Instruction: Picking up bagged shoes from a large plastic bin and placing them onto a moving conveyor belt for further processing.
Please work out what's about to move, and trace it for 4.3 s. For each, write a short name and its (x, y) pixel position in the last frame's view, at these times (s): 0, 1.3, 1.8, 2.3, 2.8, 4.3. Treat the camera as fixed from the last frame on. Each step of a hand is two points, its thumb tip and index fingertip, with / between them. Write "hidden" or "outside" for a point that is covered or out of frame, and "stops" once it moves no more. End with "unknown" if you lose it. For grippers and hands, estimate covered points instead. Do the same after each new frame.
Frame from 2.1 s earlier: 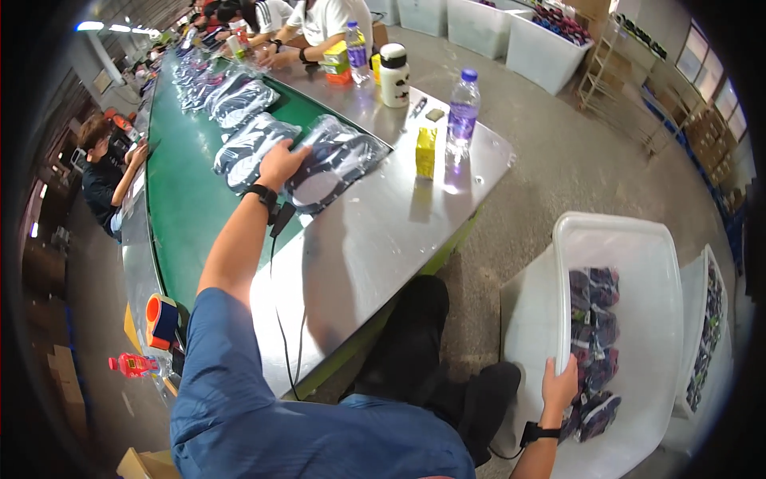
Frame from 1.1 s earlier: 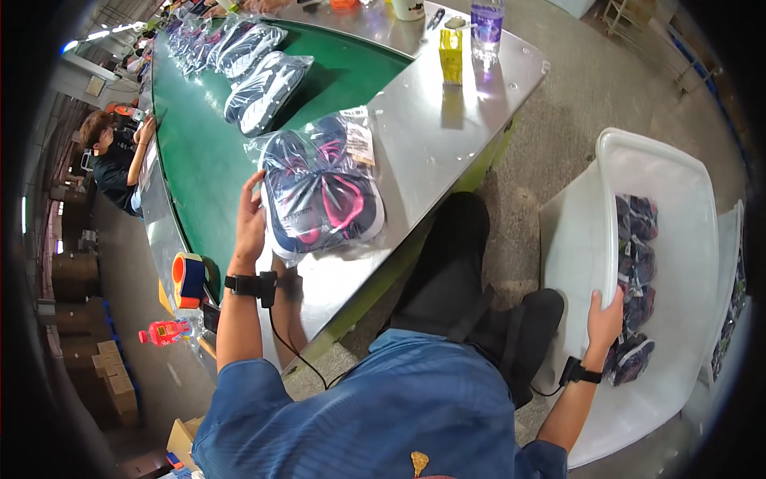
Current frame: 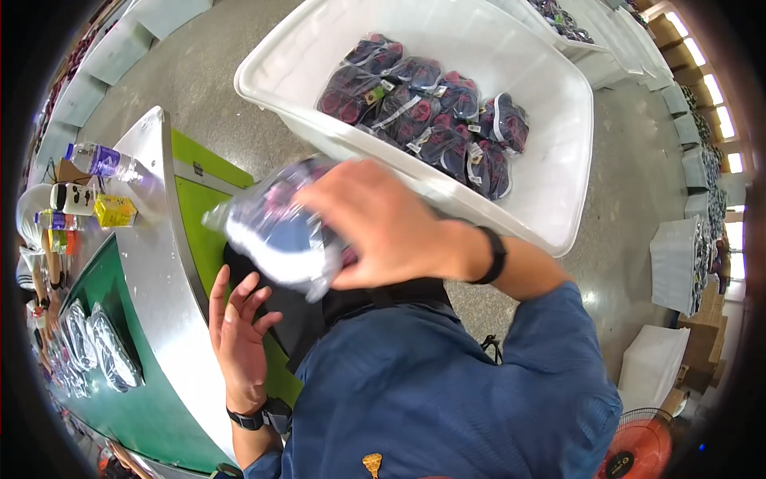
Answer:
bagged pair of navy and pink shoes: (285, 228) (468, 101) stops
bagged pair of navy and pink shoes: (115, 348) (115, 348) (122, 344) (149, 358) (142, 337) (412, 38)
left hand: (228, 304)/(225, 268) (133, 340)/(119, 339) (151, 346)/(129, 352) (181, 378)/(172, 375) (130, 371)/(138, 356) (220, 321)/(227, 295)
right hand: (326, 268)/(301, 201) (345, 139)/(348, 110) (353, 138)/(354, 107) (351, 143)/(349, 109) (349, 146)/(347, 109) (406, 64)/(439, 9)

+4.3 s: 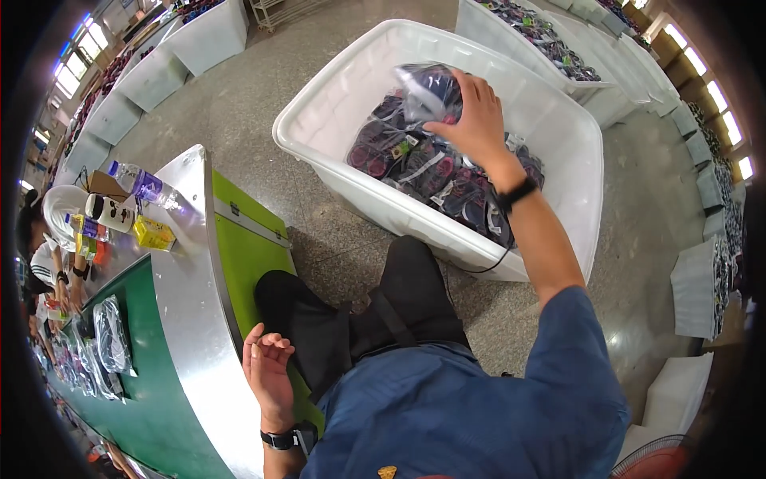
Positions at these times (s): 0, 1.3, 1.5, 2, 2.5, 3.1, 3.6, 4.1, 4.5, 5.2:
bagged pair of navy and pink shoes: (431, 96) (451, 130) stops
bagged pair of navy and pink shoes: (113, 335) (113, 335) (112, 334) (120, 329) (157, 359) (149, 355) (294, 324) (405, 82) (409, 108) (409, 108)
left hand: (253, 346)/(261, 325) (153, 340)/(143, 334) (130, 338)/(117, 341) (139, 336)/(121, 341) (142, 385)/(152, 367) (144, 400)/(144, 372) (238, 352)/(268, 322) (264, 366)/(283, 335) (205, 400)/(215, 368) unknown
right hand: (426, 127)/(451, 74) (373, 196)/(375, 164) (376, 196)/(377, 164) (383, 196)/(382, 164) (380, 196)/(379, 163) (319, 233)/(312, 196) (312, 299)/(301, 275) (439, 89)/(449, 88) (365, 212)/(374, 175) (362, 216)/(370, 178)

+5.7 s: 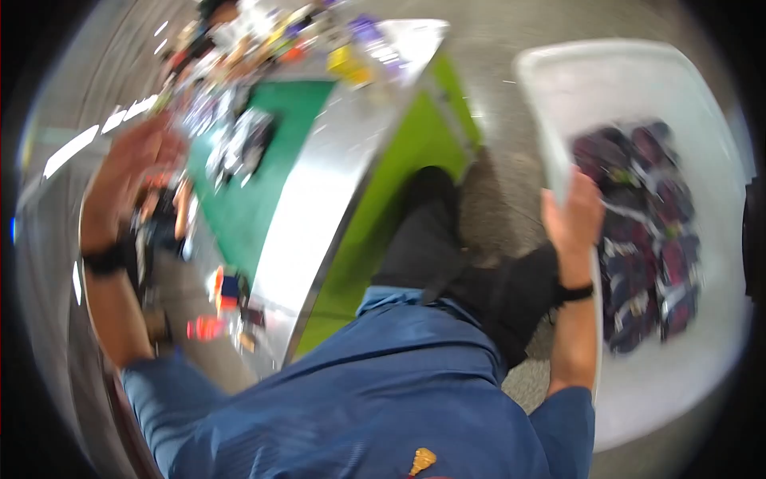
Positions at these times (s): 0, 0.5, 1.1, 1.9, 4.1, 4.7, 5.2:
bagged pair of navy and pink shoes: (249, 141) (249, 141) (249, 141) (249, 141) (249, 141) (249, 141) (293, 162)
left hand: (143, 150)/(170, 122) (112, 131)/(144, 98) (352, 354)/(357, 339) (296, 403)/(299, 415) outside (252, 207)/(260, 192) (261, 156)/(253, 157)
right hand: (547, 190)/(569, 168) (302, 340)/(299, 317) (291, 332)/(298, 330) (325, 343)/(327, 338) (308, 272)/(292, 248) (329, 243)/(323, 223) (385, 233)/(381, 207)

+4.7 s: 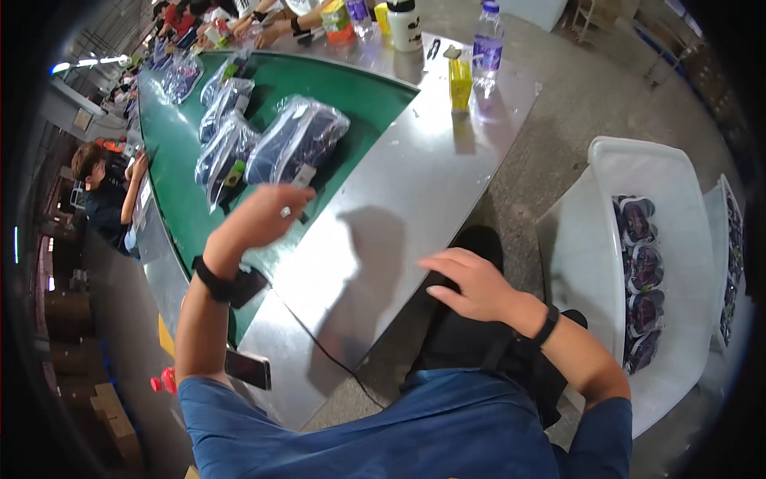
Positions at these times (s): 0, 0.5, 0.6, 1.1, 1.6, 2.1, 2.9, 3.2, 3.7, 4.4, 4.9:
bagged pair of navy and pink shoes: (297, 144) (310, 157) (315, 159) (338, 248) (362, 240) (540, 262) (556, 244) (531, 248) (527, 252) (583, 332) (660, 359)
left hand: (295, 214)/(312, 195) (291, 142)/(273, 139) (287, 154)/(286, 161) (271, 268)/(262, 242) (315, 247)/(332, 233) (502, 264)/(474, 200) (549, 234)/(527, 191) (522, 243)/(496, 199) (526, 251)/(494, 202) (604, 314)/(603, 312) (557, 321)/(561, 301)
right hand: (434, 292)/(426, 264) (517, 291)/(517, 264) (509, 290)/(508, 262) (591, 220)/(588, 206) (538, 239)/(534, 214) (590, 272)/(603, 246) (703, 175)/(700, 173) (657, 102)/(653, 98) (628, 256)/(637, 226) (594, 379)/(632, 340) (653, 386)/(677, 385)

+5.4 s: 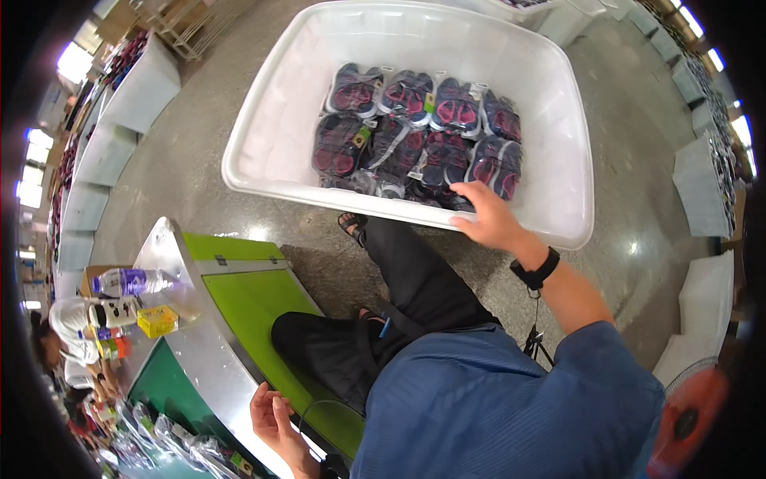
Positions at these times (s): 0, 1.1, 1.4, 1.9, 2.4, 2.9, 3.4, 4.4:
bagged pair of navy and pink shoes: (224, 460) (241, 443) (238, 452) (242, 409) (243, 402) (257, 348) (448, 143) hidden
left hand: (275, 400)/(265, 387) (236, 453)/(241, 453) (236, 464)/(235, 463) (263, 447)/(252, 442) (245, 431)/(247, 411) (260, 404)/(259, 373) (302, 380)/(282, 363) (200, 425)/(188, 432)
right hand: (457, 219)/(458, 185) (382, 262)/(365, 238) (374, 281)/(356, 267) (319, 321)/(300, 307) (278, 407)/(236, 396) (297, 375)/(259, 361) (452, 186)/(463, 142) (349, 191)/(345, 177)

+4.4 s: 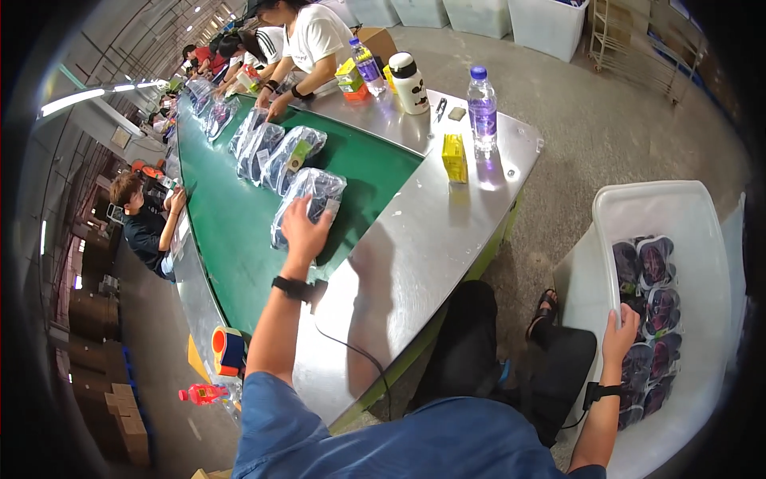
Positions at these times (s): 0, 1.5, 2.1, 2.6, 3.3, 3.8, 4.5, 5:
bagged pair of navy and pink shoes: (309, 206) (327, 323) (436, 299) (502, 322) (637, 327) stops
bagged pair of navy and pink shoes: (293, 157) (293, 157) (293, 157) (293, 157) (293, 157) (293, 157) (332, 171) (319, 185)
left hand: (326, 214)/(307, 197) (284, 332)/(287, 307) (407, 296)/(432, 290) (505, 333)/(514, 313) (466, 353)/(469, 332) (405, 286)/(403, 261) (331, 182)/(322, 179) (307, 179)/(305, 179)
right hand: (614, 313)/(622, 305) (615, 311)/(626, 301) (552, 350)/(584, 310) (536, 386)/(565, 353) (593, 348)/(608, 337) (603, 320)/(623, 303) (596, 318)/(618, 305) (592, 315)/(614, 302)

